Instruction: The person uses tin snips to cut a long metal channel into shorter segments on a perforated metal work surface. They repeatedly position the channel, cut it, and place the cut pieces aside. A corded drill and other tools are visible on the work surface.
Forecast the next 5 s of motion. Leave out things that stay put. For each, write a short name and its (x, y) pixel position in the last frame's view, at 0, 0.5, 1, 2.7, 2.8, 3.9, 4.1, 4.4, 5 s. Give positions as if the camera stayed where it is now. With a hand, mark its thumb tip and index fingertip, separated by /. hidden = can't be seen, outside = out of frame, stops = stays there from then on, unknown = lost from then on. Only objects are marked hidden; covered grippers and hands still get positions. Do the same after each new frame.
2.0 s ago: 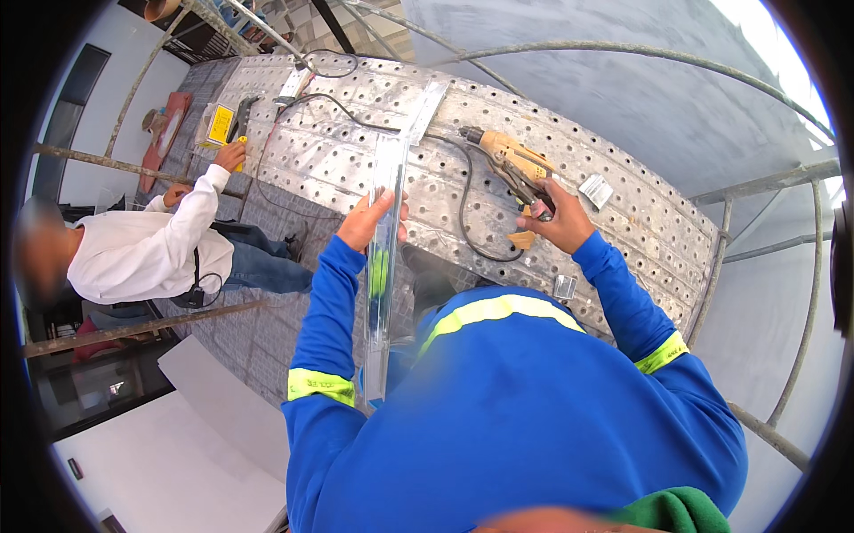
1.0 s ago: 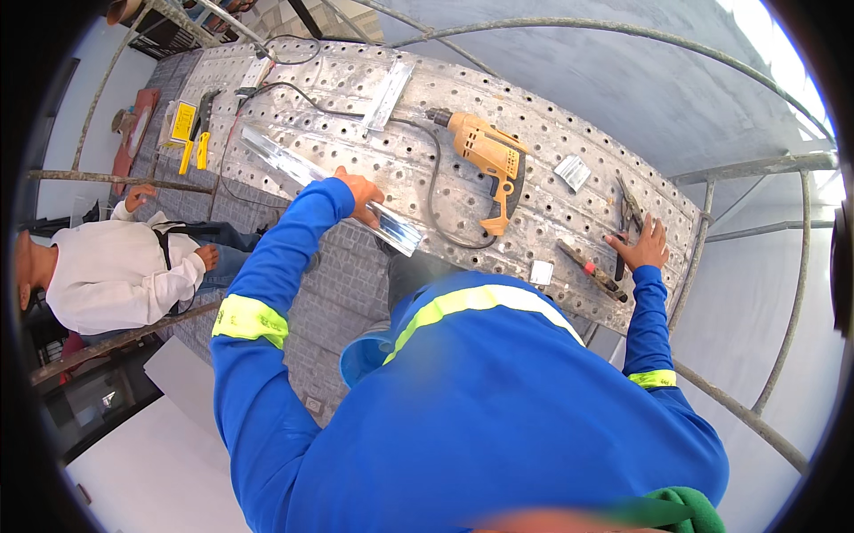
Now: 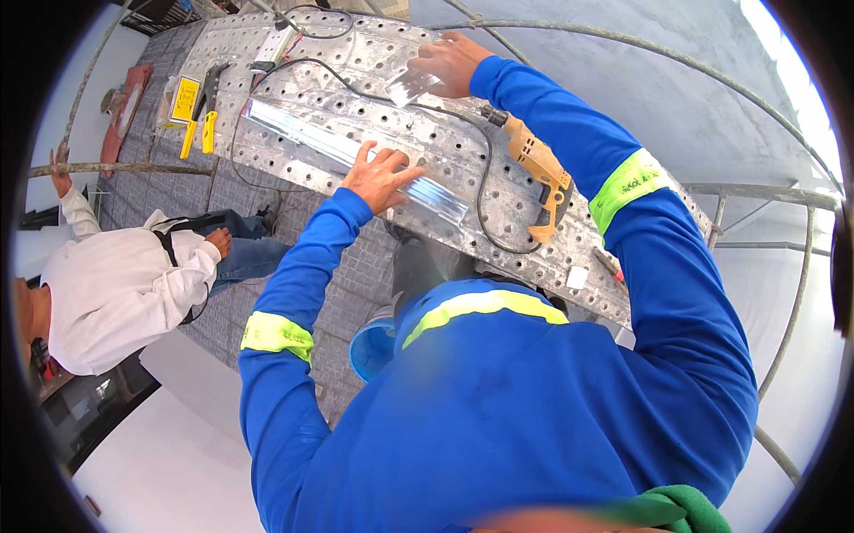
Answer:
short metal channel piece: (415, 84) (475, 226) (482, 212) (474, 226) (474, 226) (480, 227) stops
right hand: (433, 86)/(419, 66) (482, 247)/(485, 211) (489, 237)/(500, 199) (475, 240)/(479, 217) (476, 240)/(479, 217) (484, 246)/(487, 215) (481, 248)/(487, 216) (486, 248)/(488, 214) (476, 250)/(486, 217)

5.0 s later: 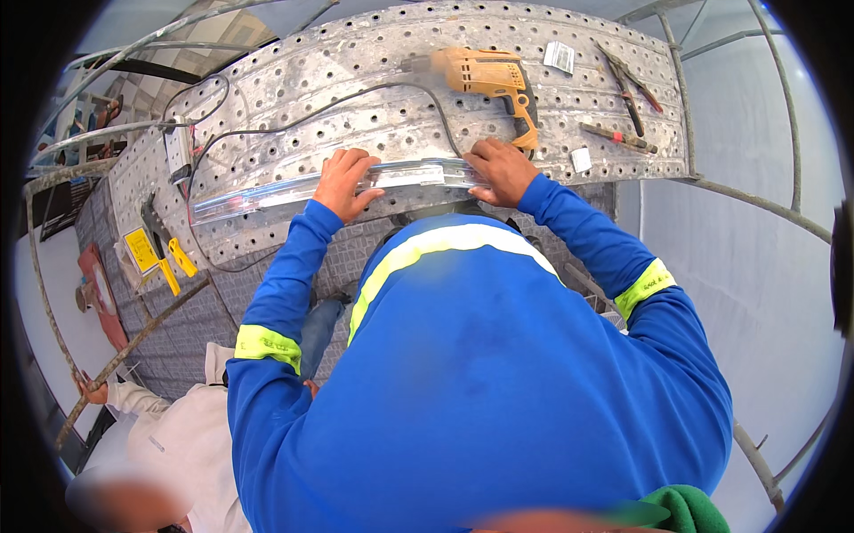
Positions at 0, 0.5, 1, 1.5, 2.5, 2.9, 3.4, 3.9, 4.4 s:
long shiny metal channel: (327, 185) (334, 192) (329, 195) (330, 201) (360, 179) (365, 179) (370, 165) (373, 159) (391, 137)
short metal channel piece: (471, 172) (471, 175) (464, 180) (464, 186) (494, 157) (491, 167) (493, 156) (500, 153) (535, 109)
left hand: (379, 195)/(375, 161) (379, 202)/(381, 168) (372, 206)/(373, 170) (375, 211)/(376, 177) (385, 186)/(389, 151) (386, 186)/(393, 152) (389, 188)/(396, 144) (392, 184)/(395, 142) (386, 165)/(385, 122)
right hand: (477, 190)/(468, 157) (477, 191)/(465, 160) (469, 198)/(457, 162) (471, 201)/(455, 168) (497, 172)/(487, 145) (494, 179)/(484, 151) (501, 175)/(482, 137) (502, 160)/(491, 124) (640, 143)/(646, 115)

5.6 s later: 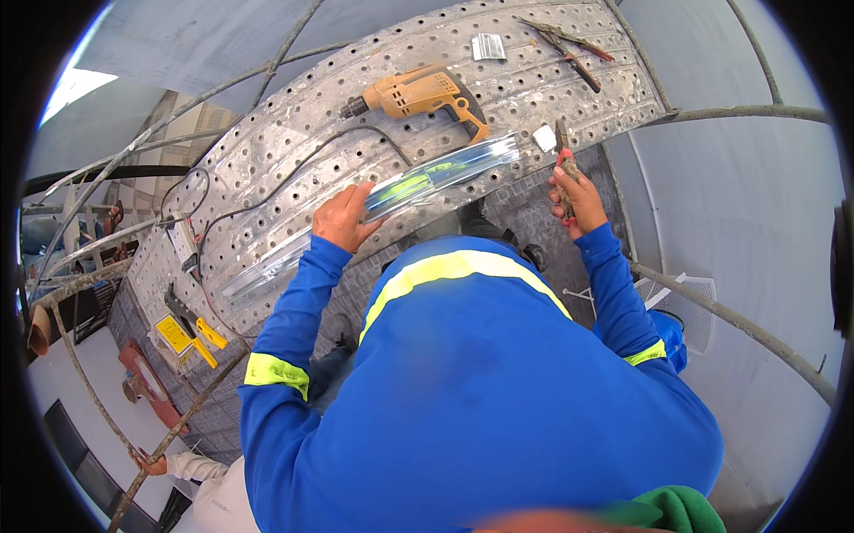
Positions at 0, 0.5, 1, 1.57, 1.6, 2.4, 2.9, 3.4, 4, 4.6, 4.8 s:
long shiny metal channel: (372, 204) (367, 205) (357, 211) (340, 247) (340, 249) (341, 251) (340, 250) (340, 249) (333, 240) stops
short metal channel piece: (486, 153) (480, 157) (472, 154) (444, 191) (444, 193) (448, 199) (449, 197) (448, 194) hidden hidden hidden
tin snips with red-banded handles: (566, 163) (538, 163) (560, 116) (448, 212) (446, 214) (416, 251) (416, 238) (423, 243) (422, 233) stops
left hand: (381, 214)/(372, 184) (383, 213)/(373, 181) (378, 213)/(372, 193) (378, 241)/(364, 212) (380, 242)/(363, 213) (384, 246)/(368, 220) (384, 245)/(366, 218) (382, 245)/(366, 218) (369, 227)/(357, 220) (368, 222)/(353, 217) (364, 222)/(350, 217)
right hand: (546, 176)/(544, 176) (528, 184)/(527, 179) (546, 147)/(563, 112) (472, 241)/(457, 199) (472, 243)/(456, 203) (432, 267)/(428, 249) (425, 255)/(431, 247) (435, 259)/(435, 253) (434, 251)/(429, 237) (430, 245)/(425, 232) (436, 255)/(430, 236)

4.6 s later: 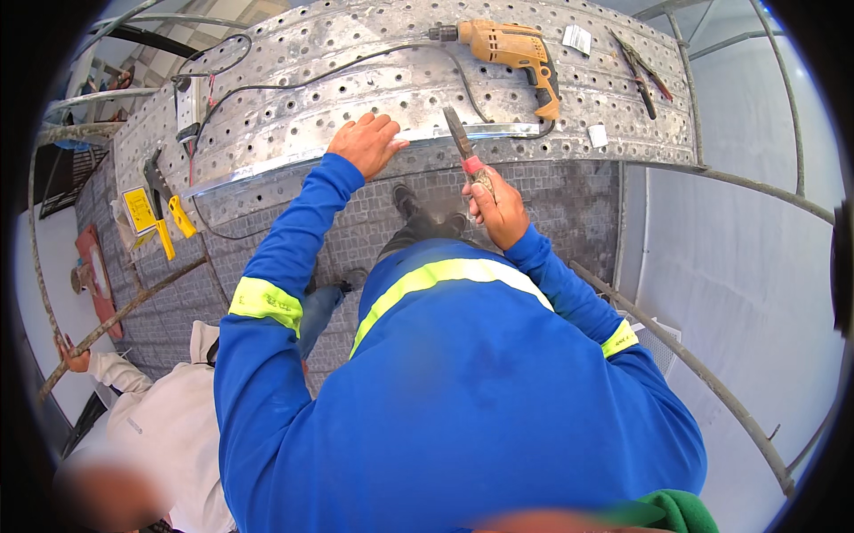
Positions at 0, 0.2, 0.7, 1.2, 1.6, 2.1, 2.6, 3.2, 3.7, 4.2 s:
tin snips with red-banded handles: (471, 161) (474, 166) (531, 175) (515, 160) (599, 133) (610, 122) stops
left hand: (405, 144)/(389, 134) (401, 143)/(386, 133) (408, 130)/(402, 104) (423, 148)/(425, 110) (421, 154)/(418, 115) (421, 154)/(418, 113) (428, 154)/(421, 110) (429, 154)/(421, 115) (399, 147)/(409, 105) (400, 155)/(412, 119)
right hand: (471, 184)/(465, 172) (475, 194)/(470, 177) (525, 193)/(530, 180) (510, 189)/(528, 163) (582, 151)/(608, 136) (483, 152)/(483, 132) (451, 153)/(456, 144) (450, 156)/(457, 148) (456, 142)/(460, 135) (469, 151)/(474, 143)

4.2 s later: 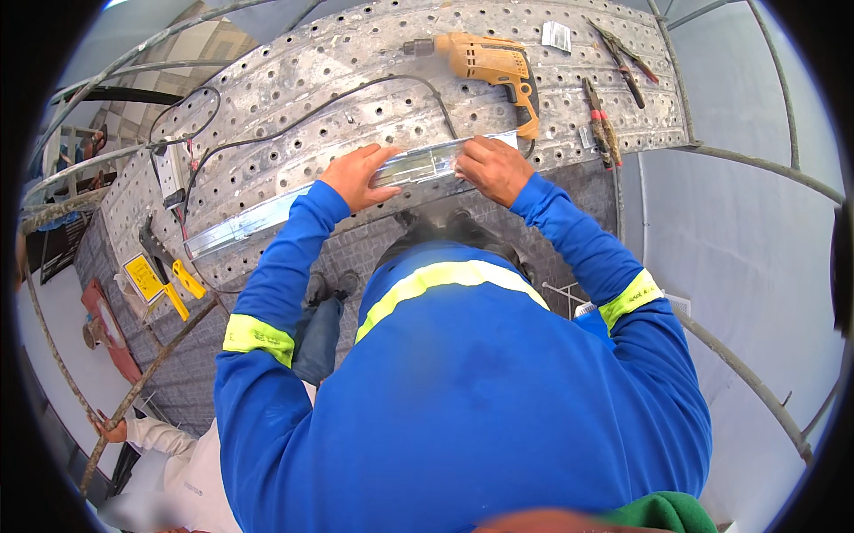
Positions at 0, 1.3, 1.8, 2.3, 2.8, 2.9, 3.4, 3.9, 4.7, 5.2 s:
long shiny metal channel: (350, 185) (399, 168) (395, 172) (393, 181) (353, 195) (353, 195) (354, 198) (357, 209) (352, 214) (359, 203)
tin snips with red-banded handles: (599, 120) (599, 120) (599, 120) (599, 120) (599, 120) (599, 120) (599, 120) (595, 116) (464, 209) (567, 170)
left hand: (394, 189)/(399, 151) (442, 168)/(436, 130) (447, 178)/(443, 130) (437, 180)/(432, 134) (402, 184)/(390, 170) (404, 184)/(393, 170) (399, 188)/(397, 164) (412, 210)/(417, 171) (410, 210)/(396, 175) (400, 200)/(390, 173)
right hand: (462, 175)/(466, 167) (497, 159)/(486, 121) (494, 172)/(479, 127) (497, 161)/(479, 129) (455, 167)/(437, 155) (453, 165)/(436, 155) (448, 166)/(435, 147) (591, 132)/(603, 110) (480, 222)/(465, 200) (556, 189)/(556, 166)

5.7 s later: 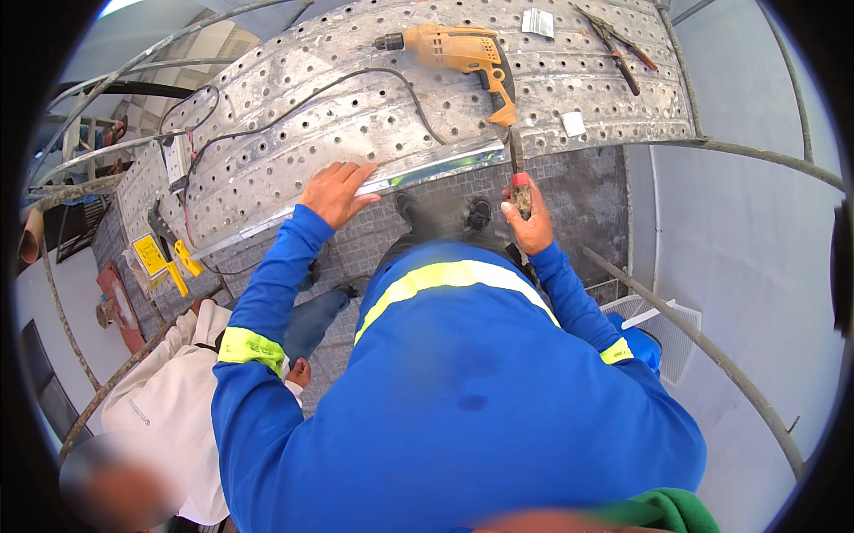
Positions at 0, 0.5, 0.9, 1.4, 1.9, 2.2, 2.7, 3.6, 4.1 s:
long shiny metal channel: (347, 191) (342, 186) (352, 170) (367, 175) (338, 183) (339, 179) (345, 183) (354, 148) (311, 165)
tin snips with red-banded handles: (519, 179) (582, 145) (589, 88) (589, 88) (589, 88) (589, 88) (589, 88) hidden hidden
left hand: (377, 200)/(373, 163) (373, 198)/(365, 155) (361, 193)/(366, 144) (313, 208)/(260, 212) (270, 219)/(302, 164) (280, 210)/(302, 161) (290, 206)/(306, 159) (374, 147)/(369, 130) (340, 161)/(343, 138)
right hand: (502, 208)/(516, 175) (560, 166)/(586, 139) (562, 110)/(541, 87) (437, 151)/(407, 190) (430, 167)/(405, 202) (439, 165)/(412, 199) (435, 168)/(412, 203) (480, 98)/(474, 100) (422, 152)/(406, 117)

